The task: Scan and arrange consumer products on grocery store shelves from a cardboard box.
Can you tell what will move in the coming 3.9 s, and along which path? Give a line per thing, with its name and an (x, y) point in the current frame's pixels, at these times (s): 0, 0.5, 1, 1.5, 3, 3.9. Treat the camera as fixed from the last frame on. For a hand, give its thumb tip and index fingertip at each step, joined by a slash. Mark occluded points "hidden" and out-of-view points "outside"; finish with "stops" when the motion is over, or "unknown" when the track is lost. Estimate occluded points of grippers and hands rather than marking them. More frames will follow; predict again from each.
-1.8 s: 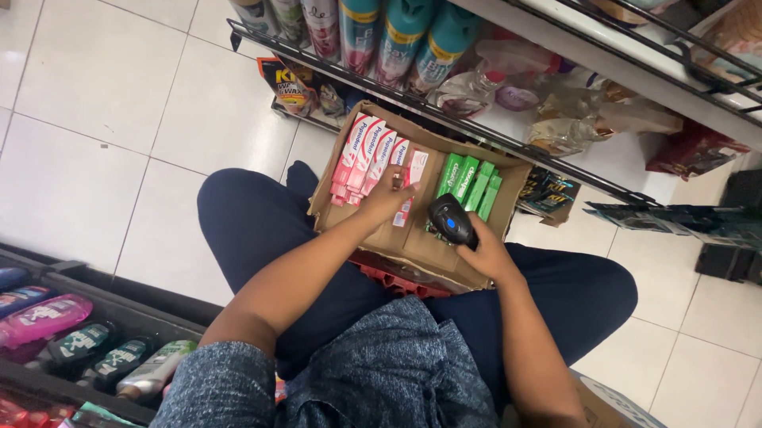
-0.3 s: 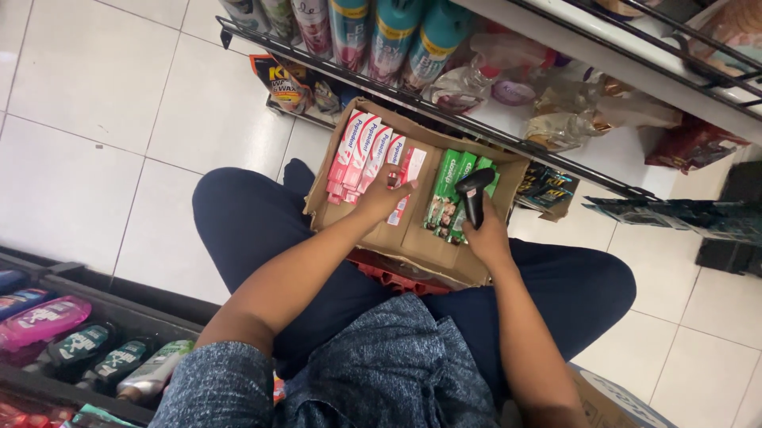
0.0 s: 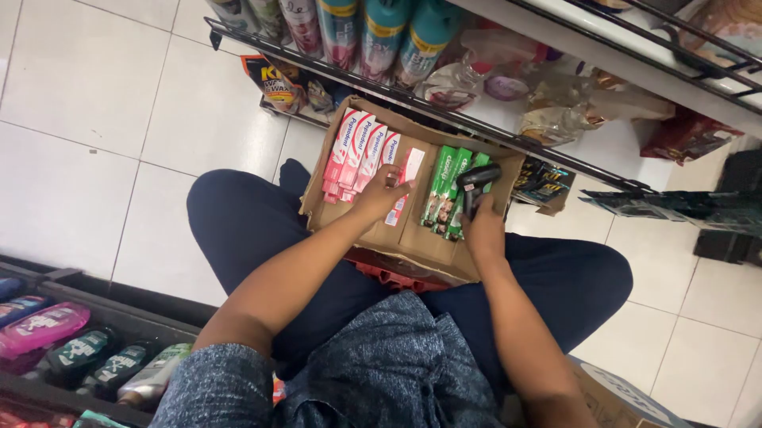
red and white Pepsodent toothpaste box: (405, 185) (422, 196) (422, 198) (423, 201) hidden hidden
left hand: (413, 184)/(400, 172) (422, 191)/(422, 187) stops
right hand: (461, 215)/(480, 201) (424, 235)/(437, 226) (414, 246)/(428, 228) (415, 248)/(430, 233) (512, 126)/(495, 113) (537, 85)/(520, 75)

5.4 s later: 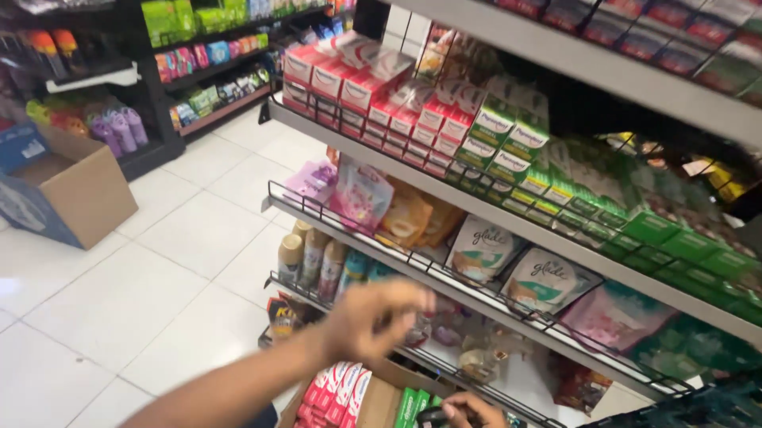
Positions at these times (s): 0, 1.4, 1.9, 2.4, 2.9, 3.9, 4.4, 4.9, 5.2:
black handheld barcode scanner: (433, 417) (433, 417) (433, 417) (427, 422) outside outside outside outside outside
red and white Pepsodent toothpaste box: (355, 396) (355, 396) (355, 396) (366, 406) outside (387, 409) (389, 416) (395, 418) (400, 422)
left hand: (410, 319)/(420, 304) (337, 391)/(335, 384) (339, 394)/(331, 370) (368, 412)/(354, 404) outside outside/(387, 404) outside/(384, 411) outside/(393, 420) outside
right hand: (447, 409)/(447, 404) outside outside outside outside outside outside outside outside

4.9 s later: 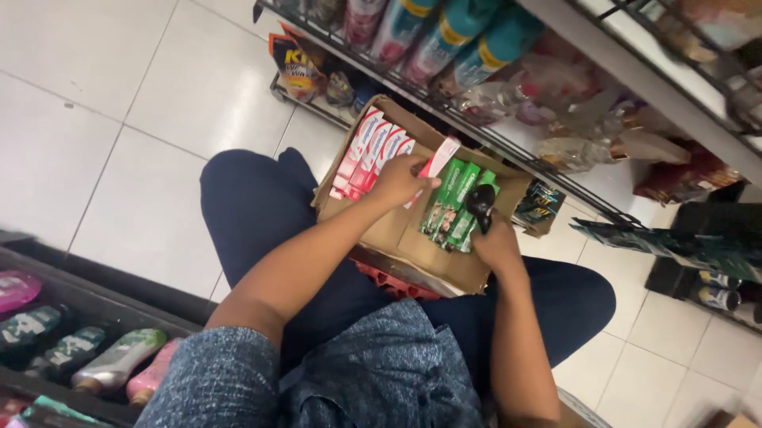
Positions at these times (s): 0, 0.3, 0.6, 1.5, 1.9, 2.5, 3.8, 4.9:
black handheld barcode scanner: (481, 204) (491, 183) (487, 180) hidden hidden hidden hidden (482, 180)
left hand: (438, 185)/(429, 166) (438, 187)/(434, 176) (432, 180)/(432, 172) (357, 24)/outside unknown
right hand: (475, 232)/(483, 213) (470, 206)/(508, 185) (464, 200)/(493, 182) (492, 118)/(486, 80) (539, 101)/(528, 85) (533, 108)/(523, 97) (501, 123)/(492, 113) (412, 191)/(415, 193)

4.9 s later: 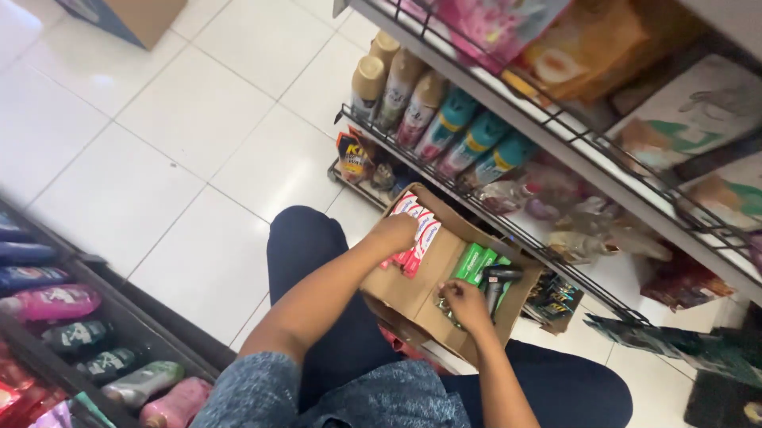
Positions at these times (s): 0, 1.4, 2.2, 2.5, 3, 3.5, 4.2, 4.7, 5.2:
black handheld barcode scanner: (498, 282) (498, 282) (503, 279) (502, 277) (495, 308) (490, 303) (494, 306) (495, 310) (511, 307)
red and white Pepsodent toothpaste box: (421, 246) (450, 258) (446, 257) (455, 255) (452, 254) (459, 253) (452, 254) (459, 258) (458, 263)
left hand: (413, 239)/(409, 235) (452, 264)/(457, 252) (453, 258)/(444, 254) (458, 261)/(450, 249) (451, 257)/(457, 246) (463, 252)/(462, 255) (456, 254)/(454, 257) (464, 253)/(468, 256) (459, 263)/(462, 253)
right hand: (442, 283)/(443, 286) (442, 280)/(441, 277) (492, 291)/(509, 288) (485, 291)/(505, 294) (483, 330)/(484, 315) (480, 328)/(490, 312) (482, 332)/(496, 309) (485, 336)/(496, 318) (494, 333)/(509, 316)

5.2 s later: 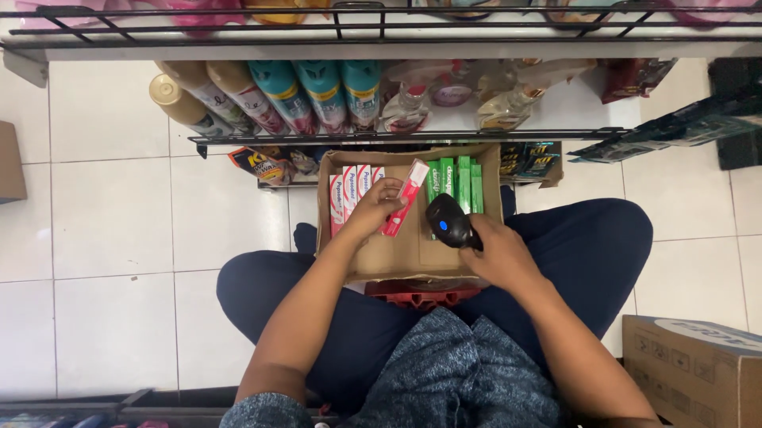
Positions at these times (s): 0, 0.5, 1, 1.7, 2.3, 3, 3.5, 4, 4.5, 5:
black handheld barcode scanner: (452, 224) (435, 245) (429, 252) (425, 247) (457, 180) (464, 185) (464, 185) (464, 185) hidden hidden
red and white Pepsodent toothpaste box: (405, 199) (397, 195) (396, 195) (395, 192) (396, 194) (406, 203) (410, 174) (246, 148) hidden hidden
left hand: (404, 200)/(403, 186) (384, 185)/(399, 185) (381, 183)/(396, 188) (379, 179)/(394, 185) (387, 185)/(392, 185) (413, 210)/(399, 191) (429, 237)/(403, 180) (334, 259)/(217, 144) unknown
right hand: (464, 249)/(469, 223) (453, 269)/(450, 241) (448, 276)/(444, 248) (445, 273)/(442, 248) (462, 213)/(478, 179) (419, 235)/(418, 221) (432, 217)/(419, 202) (466, 172)/(443, 151) (478, 119)/(462, 108) (479, 115)/(465, 106)

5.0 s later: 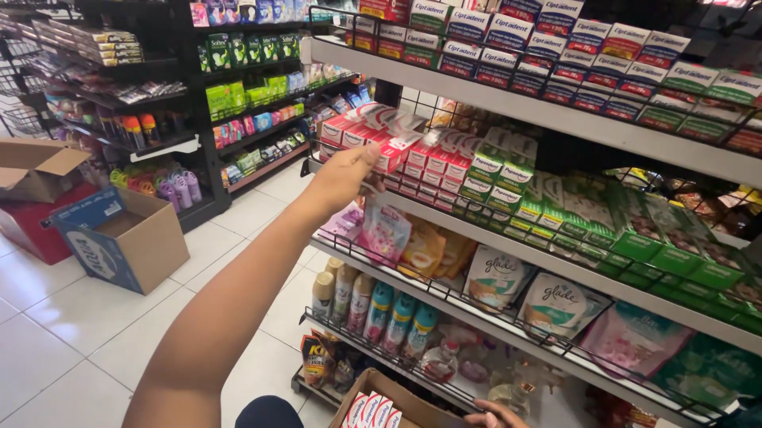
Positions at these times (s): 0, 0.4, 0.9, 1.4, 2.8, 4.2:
red and white Pepsodent toothpaste box: (393, 420) (393, 420) (393, 420) (393, 420) (393, 420) outside
left hand: (375, 148)/(386, 169) (399, 147)/(392, 136) (387, 152)/(411, 142) (386, 155)/(410, 145) outside outside
right hand: (488, 415)/(478, 403) (487, 411)/(477, 399) (485, 416)/(474, 403) (482, 421)/(474, 409) outside outside

